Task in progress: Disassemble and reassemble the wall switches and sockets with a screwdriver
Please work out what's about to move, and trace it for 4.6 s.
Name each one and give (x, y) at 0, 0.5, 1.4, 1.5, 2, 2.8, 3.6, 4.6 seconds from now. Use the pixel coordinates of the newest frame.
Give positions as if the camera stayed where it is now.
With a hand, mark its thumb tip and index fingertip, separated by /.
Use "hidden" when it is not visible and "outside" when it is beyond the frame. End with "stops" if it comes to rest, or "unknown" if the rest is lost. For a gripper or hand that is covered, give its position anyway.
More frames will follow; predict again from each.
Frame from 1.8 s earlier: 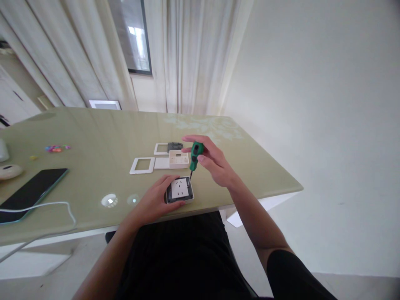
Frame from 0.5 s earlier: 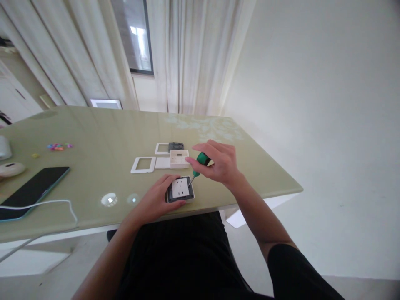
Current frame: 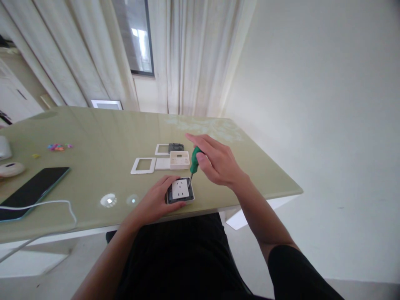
right hand: (194, 154)/(185, 143) (188, 156)/(184, 149) (189, 155)/(181, 148) (193, 160)/(174, 148) (198, 154)/(183, 146) (184, 160)/(180, 146) (193, 155)/(189, 150) (193, 149)/(195, 142)

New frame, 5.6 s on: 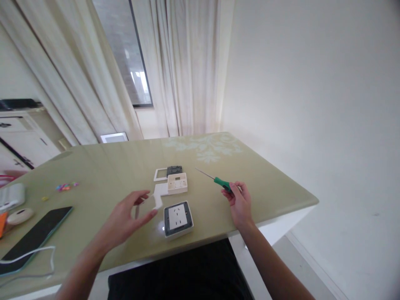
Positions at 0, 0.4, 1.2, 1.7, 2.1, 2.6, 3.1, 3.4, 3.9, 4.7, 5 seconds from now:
green-handled screwdriver: (219, 182) (219, 181) (243, 178) (237, 177) (233, 178) (227, 179) (227, 180) (221, 180) (199, 182) (193, 183) (191, 184)
white wall socket with box: (178, 218) (180, 216) (229, 178) stops
white square cover frame: (149, 206) (180, 215) (229, 177) stops
white switch back box: (177, 183) (177, 183) (177, 183) (179, 182) (186, 205) (186, 211) (186, 211) (186, 211) (186, 211) (183, 212) (182, 212)
dark gray switch module: (174, 170) (174, 170) (174, 170) (174, 170) (174, 170) (178, 172) (178, 175) (182, 195) (184, 195) (184, 204) (182, 206)
left hand: (158, 208)/(151, 194) (186, 226)/(183, 203) (230, 183)/(226, 175) (176, 193)/(182, 190) (186, 214)/(186, 214) (184, 173)/(184, 167) (171, 167)/(174, 167) (179, 189)/(177, 179) (186, 201)/(178, 183) (181, 222)/(179, 191) (178, 223)/(178, 193)
right hand: (231, 182)/(235, 186) (230, 181)/(234, 185) (242, 187)/(247, 194) (239, 186)/(244, 192) (237, 184)/(240, 190) (235, 185)/(239, 192) (235, 184)/(238, 189) (227, 183)/(222, 180) (185, 213)/(187, 184) (183, 223)/(185, 192) (180, 225)/(183, 195)

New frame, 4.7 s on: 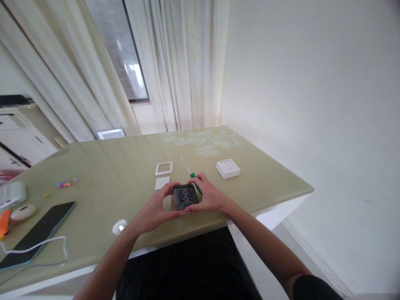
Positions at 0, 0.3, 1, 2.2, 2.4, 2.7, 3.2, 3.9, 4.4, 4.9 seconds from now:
green-handled screwdriver: (193, 177) (191, 178) (190, 178) (196, 160) (193, 161) (186, 178) (188, 179) (195, 169) stops
white switch back box: (185, 204) (184, 204) (184, 203) (185, 201) (185, 201) (185, 201) (184, 198) (188, 184) stops
dark gray switch module: (186, 197) (184, 199) (184, 198) (184, 200) (184, 200) (184, 200) (184, 197) (188, 183) stops
small metal screw: hidden hidden hidden (172, 173) (172, 173) (170, 173) (167, 175) (163, 177) hidden hidden
left hand: (183, 213)/(180, 185) (180, 215)/(179, 187) (180, 207)/(180, 187) (169, 172)/(170, 175) (169, 172)/(173, 173) (173, 173)/(174, 176) (168, 166)/(167, 170) (166, 170)/(167, 174) (178, 171)/(179, 175) (178, 176)/(180, 177)
right hand: (184, 214)/(186, 186) (182, 216)/(184, 188) (183, 209)/(184, 186) (192, 166)/(193, 167) (189, 176)/(189, 168) (195, 221)/(180, 181) (192, 211)/(183, 185) (191, 197)/(189, 175) stops

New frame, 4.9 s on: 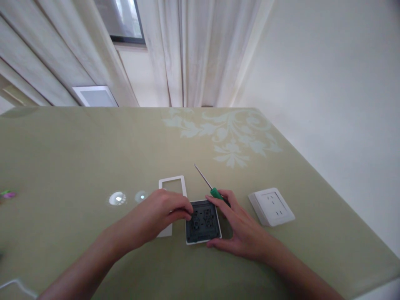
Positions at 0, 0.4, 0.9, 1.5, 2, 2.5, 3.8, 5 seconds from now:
green-handled screwdriver: (215, 193) (215, 193) (215, 193) (215, 194) (215, 194) (215, 194) (216, 194) (223, 187)
left hand: (187, 213)/(191, 219) (186, 221)/(192, 228) (188, 222)/(192, 227) (188, 220)/(189, 228) (188, 222)/(188, 226) (186, 223)/(190, 228) (185, 219)/(186, 224) (192, 235)/(192, 201)
right hand: (209, 247)/(206, 198) (209, 248)/(206, 199) (209, 248)/(207, 198) (208, 248)/(206, 198) (208, 248)/(206, 198) (206, 247)/(206, 198) (207, 247)/(206, 199) (223, 210)/(213, 188)

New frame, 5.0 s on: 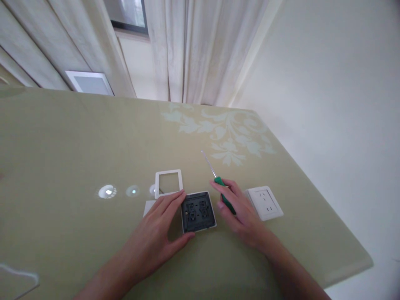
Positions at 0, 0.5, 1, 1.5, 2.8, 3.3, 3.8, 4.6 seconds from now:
green-handled screwdriver: (219, 182) (212, 200) (199, 195) (193, 201) (199, 214) (196, 220) (195, 223) (198, 221)
white switch back box: (198, 212) (199, 214) (198, 214) (197, 214) (203, 223) (202, 226) (203, 231) (202, 225)
dark gray switch module: (198, 212) (198, 213) (197, 213) (197, 213) (202, 222) (201, 225) (201, 230) (201, 223)
small metal screw: (186, 213) (186, 213) hidden hidden hidden hidden hidden (190, 227)
left hand: (186, 227)/(188, 195) (187, 228)/(188, 196) (189, 229)/(188, 196) (187, 231)/(188, 196) (189, 239)/(195, 201) (197, 243)/(198, 206) (196, 244)/(199, 210) (195, 245)/(196, 208)
right hand: (218, 204)/(209, 183) (215, 196)/(227, 163) (200, 198)/(201, 170) (208, 219)/(185, 180) (213, 226)/(189, 202) (195, 253)/(192, 212) (194, 245)/(195, 224) (204, 241)/(203, 219)

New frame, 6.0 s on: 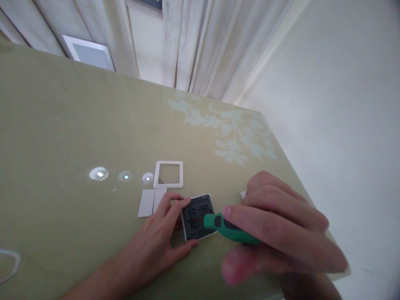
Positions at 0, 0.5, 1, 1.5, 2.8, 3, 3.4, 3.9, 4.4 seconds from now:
green-handled screwdriver: (216, 223) (215, 217) (211, 221) (211, 210) (217, 213) (219, 216) (217, 218) (216, 213) (213, 222)
right hand: (221, 267)/(225, 219) (227, 251)/(212, 194) (233, 252)/(209, 205) (236, 243)/(210, 199) (234, 239)/(205, 196) (219, 239)/(225, 204) (213, 247)/(220, 208) (221, 245)/(220, 199) (237, 259)/(207, 220)

